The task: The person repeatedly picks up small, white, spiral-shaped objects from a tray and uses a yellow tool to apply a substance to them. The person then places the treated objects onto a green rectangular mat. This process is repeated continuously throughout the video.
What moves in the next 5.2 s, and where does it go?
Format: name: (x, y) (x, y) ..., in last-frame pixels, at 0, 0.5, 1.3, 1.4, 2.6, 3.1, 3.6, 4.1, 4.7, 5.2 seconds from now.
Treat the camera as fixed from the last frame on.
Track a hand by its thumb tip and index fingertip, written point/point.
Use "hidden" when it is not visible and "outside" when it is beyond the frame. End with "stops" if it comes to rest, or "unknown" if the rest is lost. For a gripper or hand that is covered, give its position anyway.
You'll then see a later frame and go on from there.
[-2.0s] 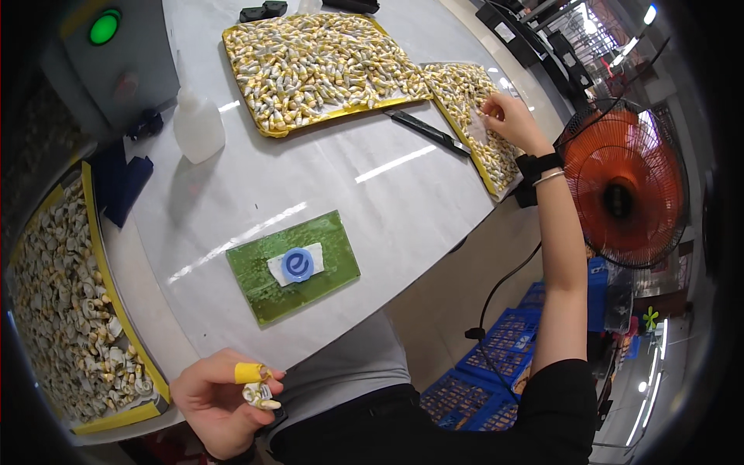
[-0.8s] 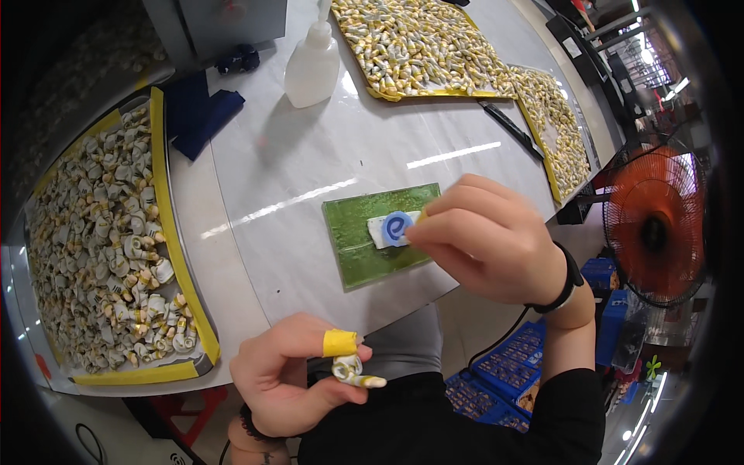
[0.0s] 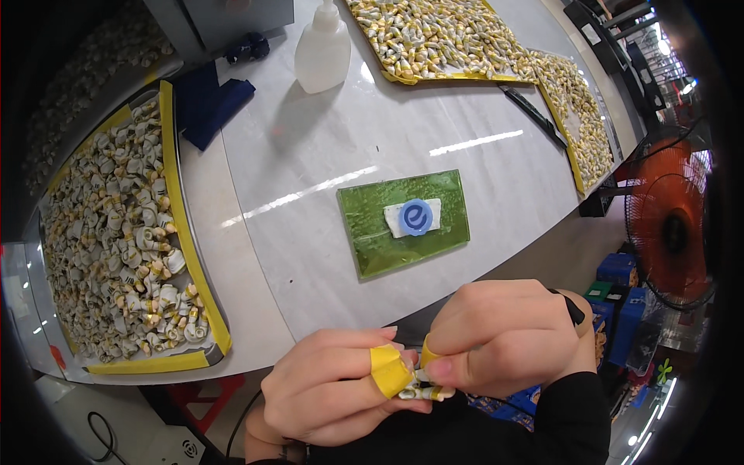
white and gold figurine body: (413, 387) (398, 368) (417, 378) (418, 379) (279, 408) hidden hidden hidden hidden hidden
small white and gold figurine arm: (423, 375) (419, 368) (422, 381) (422, 382) (300, 418) hidden hidden hidden hidden hidden
small white and gold figurine arm: hidden hidden hidden hidden hidden hidden hidden hidden (435, 221) (425, 296)
left hand: (424, 393)/(404, 372) (423, 372)/(388, 347) (417, 393)/(411, 375) (414, 393)/(410, 375) (263, 397)/(252, 385) (93, 93)/(84, 79) (92, 89)/(90, 85) (92, 91)/(97, 67) outside/(363, 449) (372, 397)/(403, 342)
right hand: (426, 374)/(445, 371) (438, 367)/(434, 357) (429, 394)/(437, 376) (431, 396)/(439, 373) (466, 403)/(448, 365) (485, 339)/(491, 304) (496, 92)/(497, 77) (467, 53)/(461, 45) (471, 224)/(458, 211) (454, 223)/(440, 216)

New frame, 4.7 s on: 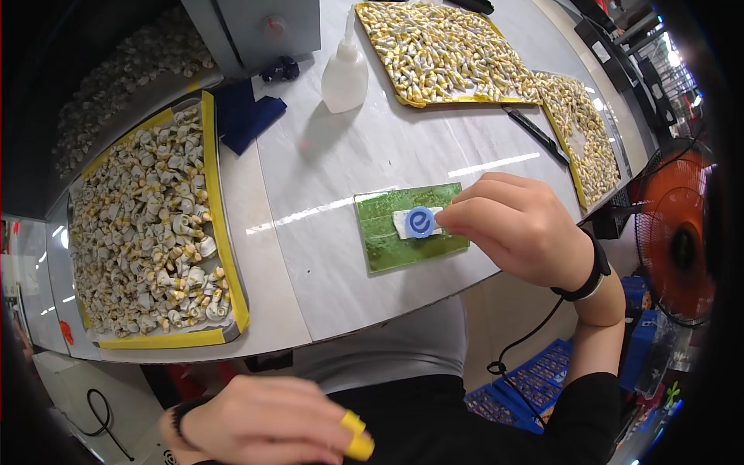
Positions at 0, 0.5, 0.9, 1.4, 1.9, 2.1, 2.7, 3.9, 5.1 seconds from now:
white and gold figurine body: hidden (390, 357) (397, 362) (406, 373) (408, 373) (407, 367) (332, 326) (321, 336) (396, 363)
small white and gold figurine arm: (436, 226) (423, 285) (403, 352) (413, 369) (423, 385) (421, 374) (345, 339) (338, 355) (416, 374)
left hand: outside/(359, 428) (370, 374)/(403, 333) (369, 348)/(406, 358) (391, 365)/(417, 357) (421, 392)/(413, 353) (426, 381)/(407, 344) (340, 343)/(331, 305) (328, 369)/(325, 308) (415, 382)/(392, 349)
right hand: (468, 229)/(456, 216) (453, 228)/(440, 220) (431, 344)/(420, 346) (431, 359)/(412, 355) (442, 374)/(437, 381) (454, 367)/(451, 365) (571, 133)/(573, 130) (454, 233)/(433, 223) (419, 345)/(427, 341)

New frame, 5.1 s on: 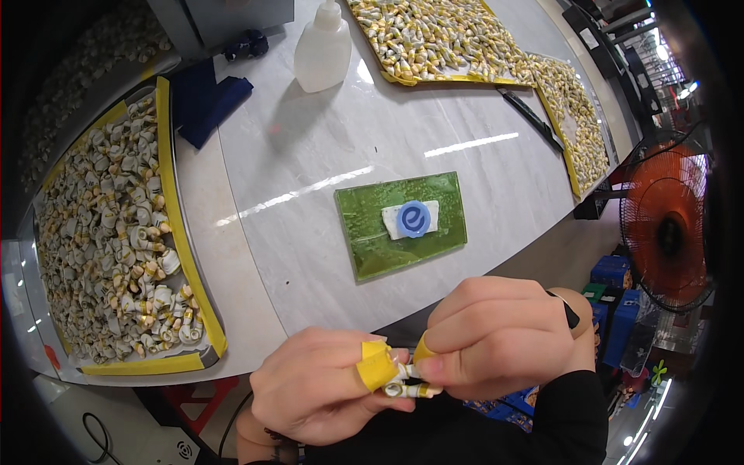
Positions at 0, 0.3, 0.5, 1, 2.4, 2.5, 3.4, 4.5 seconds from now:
white and gold figurine body: (395, 382) (395, 367) (395, 371) (409, 374) hidden hidden hidden hidden
white and gold figurine body: hidden hidden hidden hidden (72, 304) (234, 462) (371, 391) (416, 386)
small white and gold figurine arm: (417, 391) (415, 389) (386, 386) (421, 393) hidden hidden hidden hidden
small white and gold figurine arm: (412, 371) (415, 368) (405, 391) (415, 379) hidden hidden hidden hidden
left hand: (415, 397)/(390, 368) (399, 362)/(375, 353) (400, 389)/(381, 348) (405, 390)/(396, 363) (89, 329)/(68, 286) (244, 457)/(203, 427) (360, 417)/(379, 367) (387, 374)/(439, 366)
right hand: (419, 361)/(431, 363) (430, 364)/(426, 359) (433, 367)/(429, 350) (421, 376)/(428, 369) (509, 69)/(504, 60) (492, 71)/(486, 64) (446, 229)/(429, 221) (428, 359)/(427, 357)

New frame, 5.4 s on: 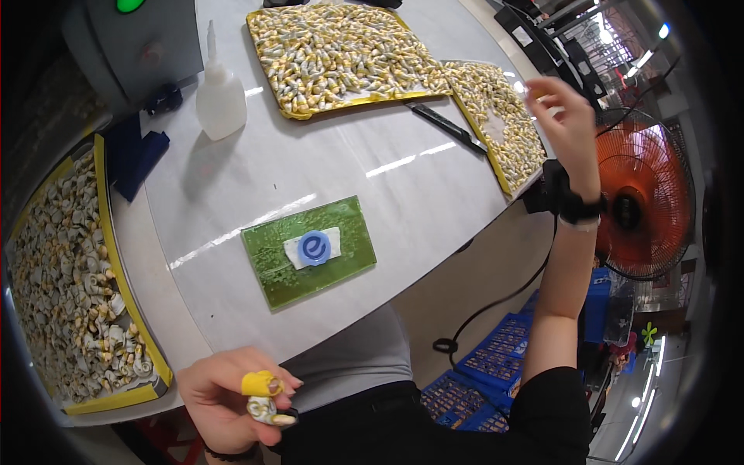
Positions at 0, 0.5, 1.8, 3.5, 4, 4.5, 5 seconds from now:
white and gold figurine body: (262, 408) (253, 394) (263, 400) (330, 410) (297, 388) (329, 398) (337, 401)
small white and gold figurine arm: (282, 418) (266, 408) (281, 416) (359, 416) (287, 403) (348, 412) (352, 420)
small white and gold figurine arm: hidden (504, 120) (361, 251) (337, 397) (310, 404) (333, 401) (341, 405)
left hand: (282, 441)/(257, 380) (261, 420)/(250, 369) (274, 431)/(264, 375) (352, 411)/(323, 395) (313, 408)/(298, 364) (339, 410)/(331, 387) (339, 423)/(339, 399)
right hand: (533, 103)/(528, 87) (509, 126)/(510, 120) (385, 246)/(362, 236) (346, 391)/(354, 385) (357, 397)/(346, 380) (348, 411)/(345, 395) (358, 423)/(357, 404)

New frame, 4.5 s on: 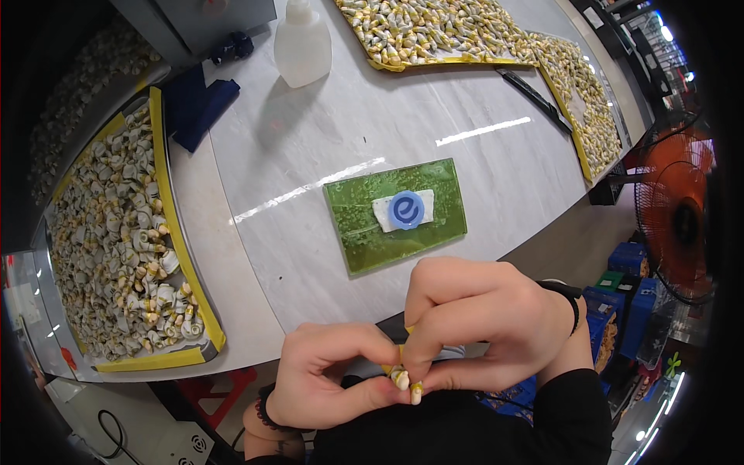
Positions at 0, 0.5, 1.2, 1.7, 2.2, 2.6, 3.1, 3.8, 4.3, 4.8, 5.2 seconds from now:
white and gold figurine body: (399, 377) (406, 380) (409, 365) (149, 371) hidden hidden hidden hidden hidden hidden hidden
white and gold figurine body: hidden hidden hidden hidden hidden hidden hidden (332, 373) (352, 386) (378, 387) (388, 388)
small white and gold figurine arm: (416, 393) (418, 402) (423, 385) (151, 389) hidden hidden hidden hidden hidden hidden hidden
small white and gold figurine arm: (402, 380) (409, 385) (413, 368) (169, 389) hidden hidden hidden hidden hidden hidden hidden
small white and gold figurine arm: hidden hidden hidden hidden hidden hidden hidden (461, 45) (404, 211) (410, 219) (380, 381)
left hand: (405, 390)/(400, 364) (402, 403)/(407, 378) (404, 384)/(408, 360) (150, 375)/(130, 346) (79, 117)/(72, 109) (67, 122)/(67, 113) outside (330, 398)/(343, 326) (339, 412)/(358, 364) (348, 390)/(392, 366) (359, 371)/(402, 380)
right hand: (417, 393)/(420, 375) (424, 405)/(429, 385) (426, 392)/(426, 369) (463, 380)/(452, 347) (501, 337)/(505, 307) (534, 307)/(546, 284) (475, 42)/(478, 35) (479, 45)/(474, 39) (445, 214)/(428, 204) (443, 215)/(429, 216) (408, 366)/(399, 367)

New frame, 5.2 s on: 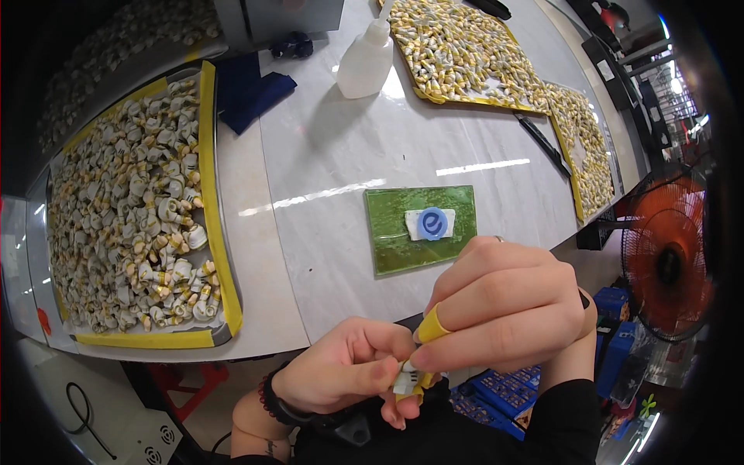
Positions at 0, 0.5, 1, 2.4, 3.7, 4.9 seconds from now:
white and gold figurine body: (406, 379) (417, 387) (415, 370) (364, 366) (408, 374) (417, 367)
small white and gold figurine arm: (409, 365) (421, 373) (432, 381) (382, 379) (430, 384) (429, 386)
small white and gold figurine arm: hidden hidden hidden (476, 236) (423, 363) (422, 371)
left hand: (384, 360)/(415, 375) (401, 369)/(424, 375) (422, 391)/(419, 350) (376, 395)/(370, 342) (422, 384)/(414, 351) (419, 382)/(410, 351)
right hand: (434, 353)/(429, 351) (435, 365)/(432, 357) (466, 371)/(456, 369) (498, 232)/(489, 224) (435, 357)/(441, 350) (436, 380)/(440, 358)

